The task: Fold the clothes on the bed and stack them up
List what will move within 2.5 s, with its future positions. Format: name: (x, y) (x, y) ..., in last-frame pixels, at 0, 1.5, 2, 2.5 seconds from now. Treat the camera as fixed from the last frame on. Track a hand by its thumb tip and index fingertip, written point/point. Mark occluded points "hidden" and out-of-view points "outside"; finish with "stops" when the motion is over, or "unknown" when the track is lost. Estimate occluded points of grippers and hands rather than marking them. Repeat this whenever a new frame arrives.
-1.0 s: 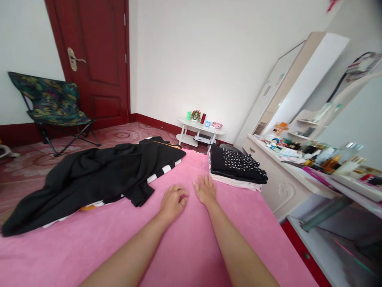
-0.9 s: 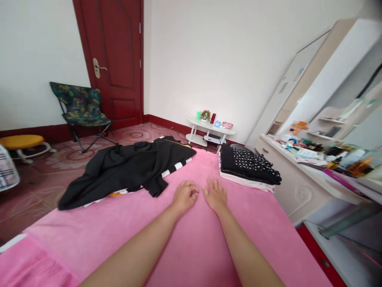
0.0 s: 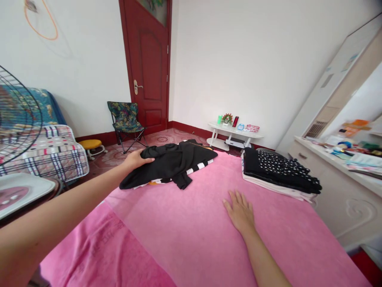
black long-sleeved top with gold pattern: (168, 162) (213, 191) stops
left hand: (154, 159)/(147, 149) (214, 203)/(215, 183) stops
right hand: (226, 201)/(230, 192) (258, 195)/(240, 195) (251, 194)/(238, 196) (250, 194)/(238, 196)

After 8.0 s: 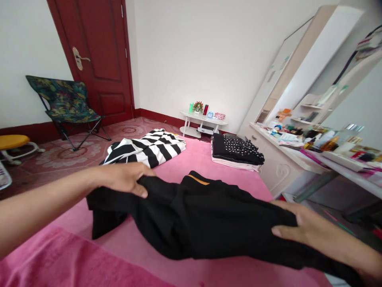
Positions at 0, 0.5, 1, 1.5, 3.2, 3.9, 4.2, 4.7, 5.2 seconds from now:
black long-sleeved top with gold pattern: (203, 219) (197, 166) (200, 166) (191, 164) (190, 211) (192, 196) (191, 199) (189, 205) (187, 232)
left hand: (151, 189)/(155, 185) (182, 188)/(189, 179) (200, 193)/(213, 185) (163, 177)/(163, 174) (187, 205)/(189, 204) (191, 171)/(192, 164) (195, 178)/(191, 170) (195, 180)/(191, 170) (193, 213)/(193, 204)

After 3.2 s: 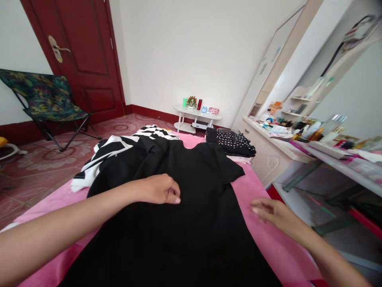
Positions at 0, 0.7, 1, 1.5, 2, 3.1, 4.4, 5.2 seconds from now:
black long-sleeved top with gold pattern: (182, 207) (185, 192) (184, 195) (182, 201) (179, 229) (187, 218) (183, 222) (171, 196)
left hand: (178, 201)/(180, 200) (183, 167)/(184, 160) (187, 174)/(184, 166) (188, 176)/(183, 166) (185, 209)/(185, 200) (222, 268)/(221, 271) (137, 228)/(131, 234) (132, 160)/(135, 150)
right hand: (257, 212)/(255, 205) (237, 164)/(240, 163) (228, 157)/(229, 151) (196, 167)/(200, 159) (240, 207)/(237, 203) (248, 210)/(247, 211) unknown

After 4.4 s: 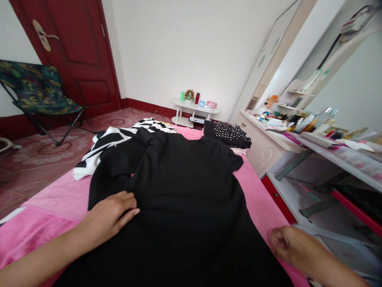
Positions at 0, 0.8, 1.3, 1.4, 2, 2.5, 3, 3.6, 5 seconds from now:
black long-sleeved top with gold pattern: (182, 203) (171, 180) (174, 179) (175, 180) (173, 165) (173, 165) (173, 165) (173, 165) (183, 199)
left hand: (140, 209)/(134, 215) (132, 149)/(134, 140) (169, 155)/(170, 147) (162, 150)/(161, 144) (179, 150)/(174, 145) (202, 211)/(213, 199) (178, 162)/(176, 152) (174, 169)/(172, 160) (182, 192)/(197, 172)

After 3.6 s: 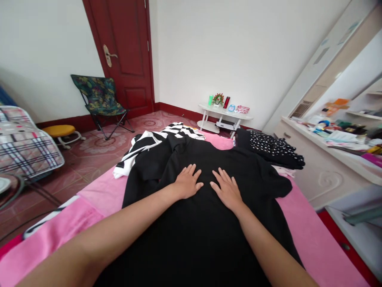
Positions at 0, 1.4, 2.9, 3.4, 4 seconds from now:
black long-sleeved top with gold pattern: (203, 207) (212, 225) (234, 217) (232, 196) (234, 197)
left hand: (203, 184)/(201, 172) (220, 228)/(241, 205) (234, 210)/(233, 206) (224, 203)/(223, 187) (226, 211)/(224, 196)
right hand: (210, 183)/(211, 172) (206, 198)/(202, 195) (244, 164)/(237, 162) (224, 153)/(228, 150) (226, 151)/(223, 147)

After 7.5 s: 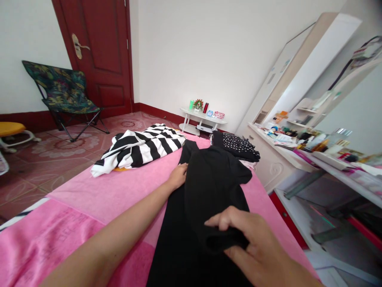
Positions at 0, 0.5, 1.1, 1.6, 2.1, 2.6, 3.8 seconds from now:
black long-sleeved top with gold pattern: (209, 203) (208, 197) (207, 212) (207, 212) (207, 212) (207, 222) hidden
right hand: (225, 240)/(221, 237) (186, 209)/(185, 199) (181, 206)/(180, 186) (182, 204)/(181, 188) (230, 278)/(217, 250) (275, 263)/(274, 265) unknown

